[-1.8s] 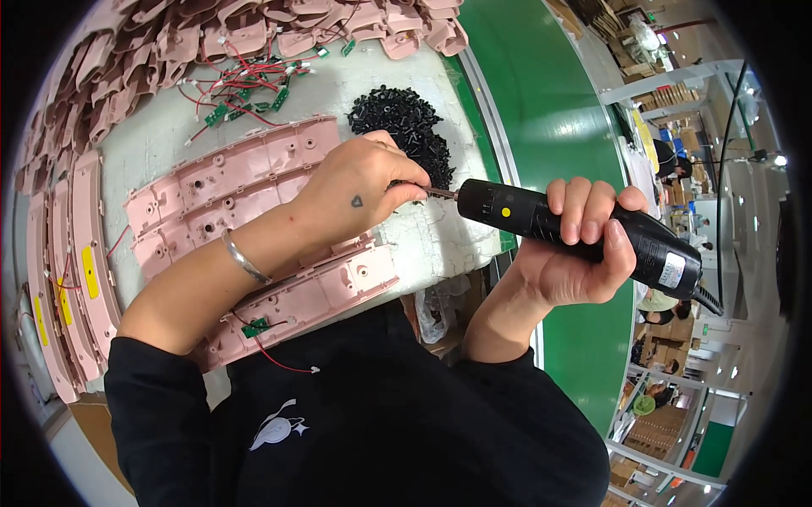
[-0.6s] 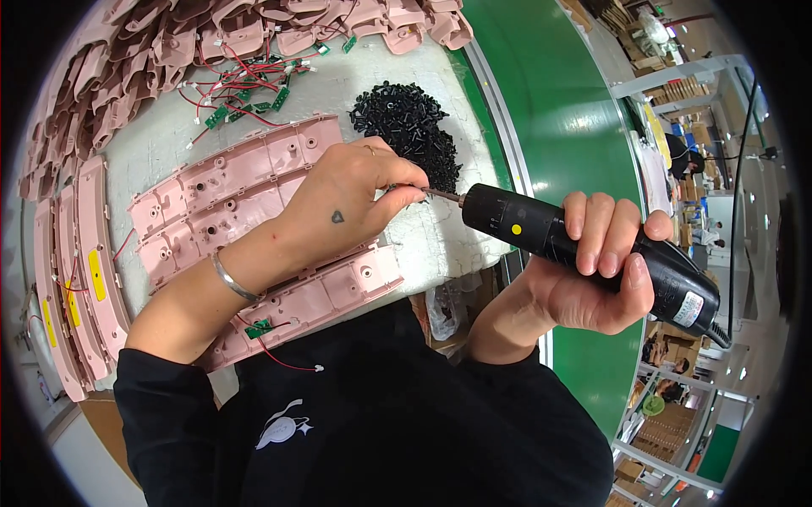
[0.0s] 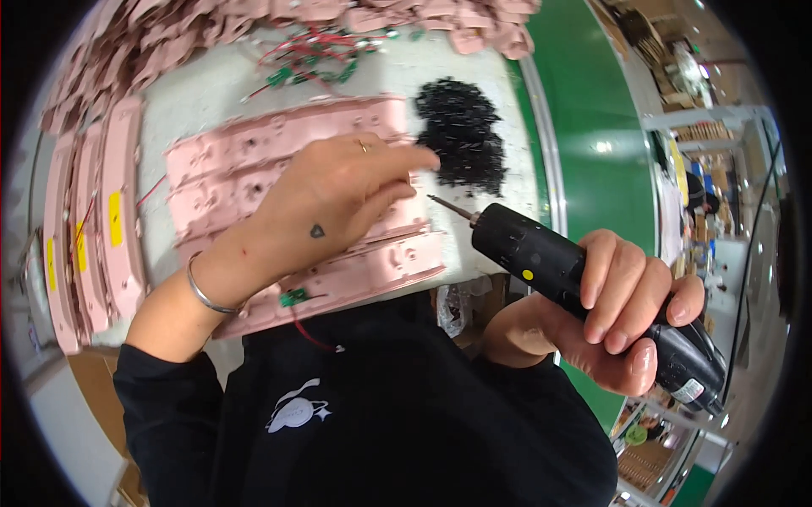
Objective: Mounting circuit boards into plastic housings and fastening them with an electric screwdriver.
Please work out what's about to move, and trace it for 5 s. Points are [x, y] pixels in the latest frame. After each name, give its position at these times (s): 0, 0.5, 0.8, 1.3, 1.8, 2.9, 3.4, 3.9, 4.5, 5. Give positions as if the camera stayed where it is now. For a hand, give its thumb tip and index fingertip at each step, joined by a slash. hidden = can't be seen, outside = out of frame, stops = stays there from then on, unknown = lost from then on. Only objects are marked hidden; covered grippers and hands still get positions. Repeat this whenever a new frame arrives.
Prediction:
black electric screwdriver: [590, 294] [292, 342] [258, 331] [201, 304] [241, 311] [227, 314] [197, 338] [396, 367] [477, 369] [610, 300]
left hand: [407, 192]/[418, 174] [250, 254]/[237, 247] [266, 250]/[257, 236] [261, 250]/[251, 237] [250, 254]/[234, 230] [235, 257]/[221, 243] [238, 258]/[228, 245] [259, 264]/[256, 244] [279, 262]/[305, 237] [287, 73]/[271, 72]
right hand: [642, 360]/[683, 320] [320, 418]/[321, 373] [280, 372]/[250, 319] [207, 333]/[198, 278] [266, 473]/[183, 381] [246, 361]/[213, 306] [211, 373]/[189, 341] outside outside/[619, 469] [664, 372]/[704, 317]

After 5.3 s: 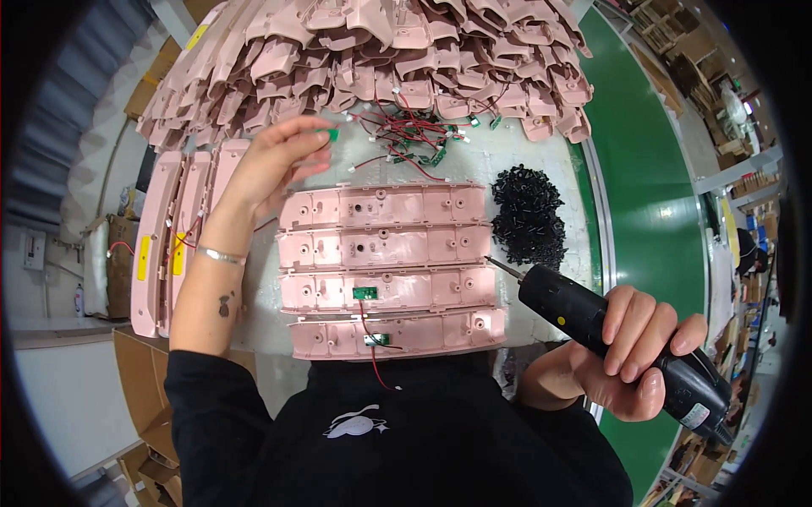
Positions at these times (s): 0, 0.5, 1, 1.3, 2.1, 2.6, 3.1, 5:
black electric screwdriver: [619, 340] [609, 336] [551, 344] [487, 325] [409, 276] [383, 306] [622, 279] [617, 367]
green circuit board with red wire: [330, 134] [237, 169] [347, 249] [369, 247] [373, 250] [383, 251] [364, 246] [361, 246]
left hand: [325, 139]/[330, 128] [249, 171]/[242, 154] [342, 261]/[346, 243] [365, 254]/[361, 247] [359, 257]/[358, 257] [364, 260]/[364, 257] [358, 253]/[355, 245] [484, 264]/[497, 264]
right hand: [648, 382]/[682, 344] [642, 379]/[677, 336] [579, 395]/[621, 344] [490, 354]/[526, 287] [385, 291]/[418, 239] [333, 307]/[360, 268] [609, 259]/[629, 226] [655, 441]/[701, 402]

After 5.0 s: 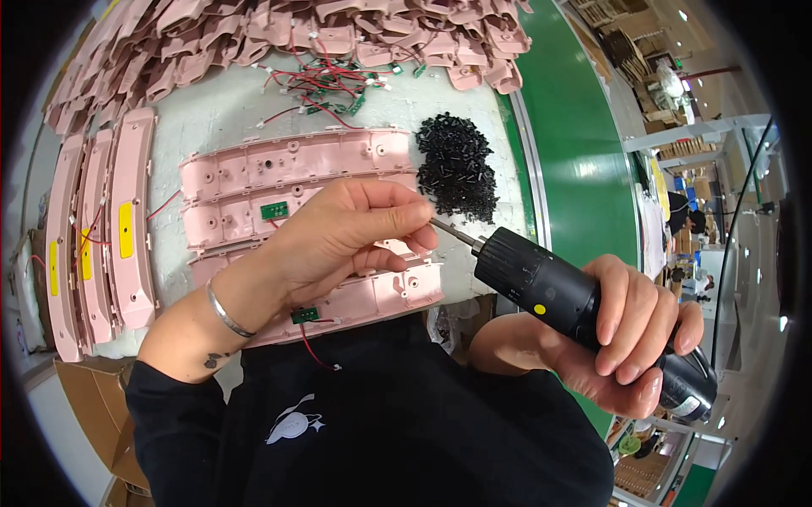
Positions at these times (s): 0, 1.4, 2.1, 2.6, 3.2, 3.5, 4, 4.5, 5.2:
black electric screwdriver: [596, 313] [246, 219] [566, 226] [593, 256] [630, 251] [630, 249] [635, 271] [594, 294] [274, 229]
left hand: [423, 211]/[435, 213] [266, 219]/[271, 197] [256, 221]/[249, 204] [339, 197]/[342, 175] [478, 199]/[475, 182] [486, 191]/[482, 177] [490, 202]/[482, 187] [422, 212]/[430, 184] [268, 202]/[261, 182]
right hand: [653, 385]/[691, 341] [219, 238]/[234, 176] [555, 210]/[566, 178] [601, 246]/[618, 211] [643, 258]/[664, 222] [646, 254]/[668, 220] [662, 304]/[689, 267] [631, 357]/[672, 314] [275, 261]/[285, 177]

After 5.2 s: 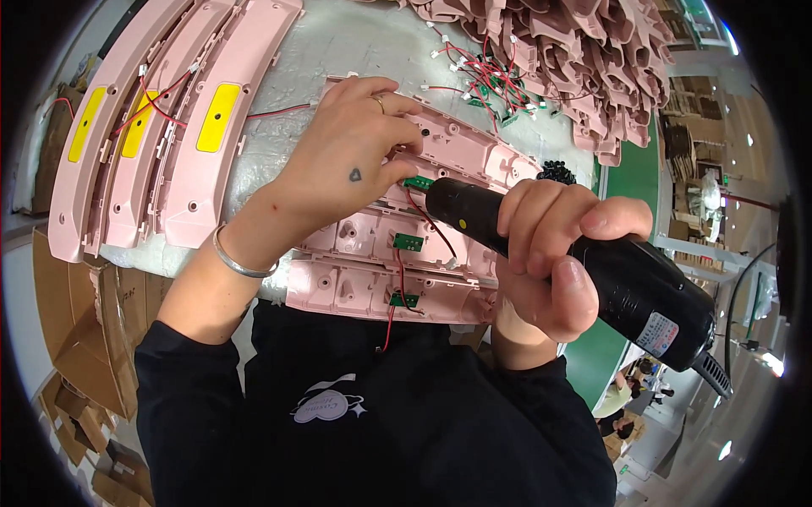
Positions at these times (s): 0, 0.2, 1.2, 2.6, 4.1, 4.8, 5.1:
black electric screwdriver: [571, 253] [545, 271] [642, 309] [650, 331] [655, 359] [649, 370] [659, 364]
left hand: [403, 167]/[406, 144] [407, 165]/[408, 141] [384, 159]/[401, 131] [562, 255]/[564, 242] [577, 229]/[578, 231] [577, 277]/[571, 274] [621, 360]/[639, 275]
right hand: [560, 280]/[606, 224] [501, 303]/[564, 257] [648, 294]/[663, 277] [665, 342]/[680, 323] [675, 422]/[695, 401] [674, 416]/[689, 395] [671, 396]/[688, 381]

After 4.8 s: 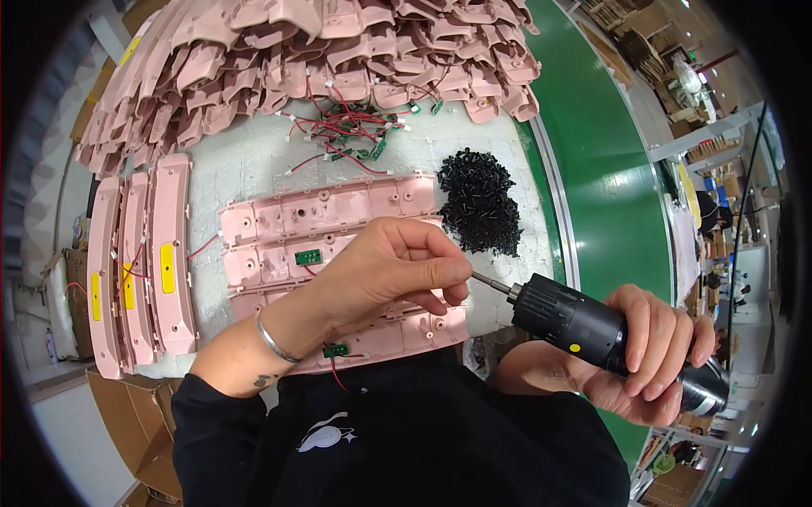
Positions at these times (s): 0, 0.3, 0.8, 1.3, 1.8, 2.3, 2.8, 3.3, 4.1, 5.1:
black electric screwdriver: [619, 340] [652, 317] [642, 307] [638, 306] [624, 289] [450, 197] [383, 181] [336, 203] [556, 225] [570, 267]
green circuit board with red wire: hidden hidden hidden hidden [274, 93] [312, 207] [318, 209] [320, 207] [309, 206] [304, 208]
left hand: [461, 273]/[466, 270] [525, 356]/[526, 235] [535, 346]/[534, 328] [366, 127]/[372, 127] [268, 108]/[265, 94] [305, 216]/[301, 208] [312, 217]/[306, 210] [311, 214]/[306, 210] [302, 214]/[295, 207] [330, 233]/[327, 217]
right hand: [680, 392]/[703, 349] [683, 354]/[707, 319] [674, 328]/[689, 298] [673, 326]/[688, 299] [667, 310]/[683, 271] [459, 187]/[477, 103] [345, 171]/[378, 108] [300, 207]/[319, 154] [565, 208]/[573, 147] [560, 254]/[572, 219]

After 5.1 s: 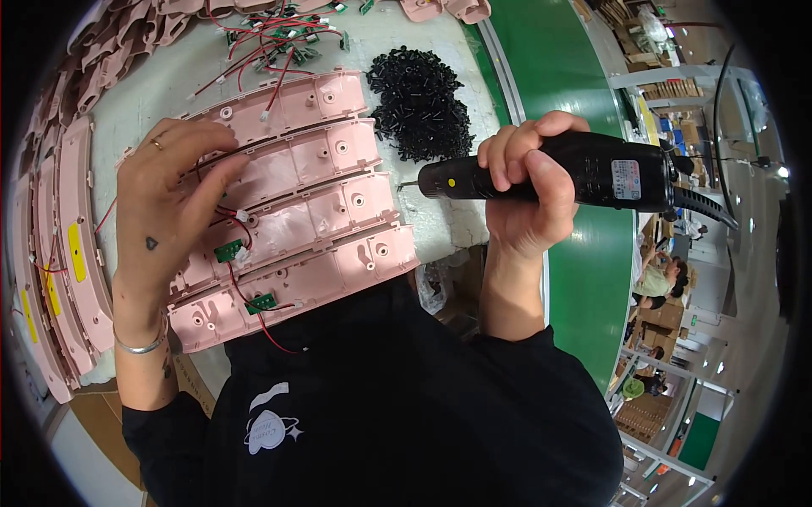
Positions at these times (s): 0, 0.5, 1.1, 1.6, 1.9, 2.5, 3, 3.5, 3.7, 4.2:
black electric screwdriver: [548, 174] [621, 240] [621, 273] [276, 35] [170, 39] [123, 70] [84, 80] hidden [59, 103] [52, 132]
left hand: [229, 160]/[223, 140] [403, 198]/[403, 169] [390, 216]/[397, 196] [171, 140]/[158, 135] [200, 148]/[189, 139] [204, 154]/[189, 149] [201, 143]/[188, 137] [189, 153]/[175, 144] [188, 153]/[172, 143] [192, 163]/[177, 147]
right hand: [534, 156]/[548, 115] [675, 282]/[698, 231] [680, 346]/[717, 292] unknown

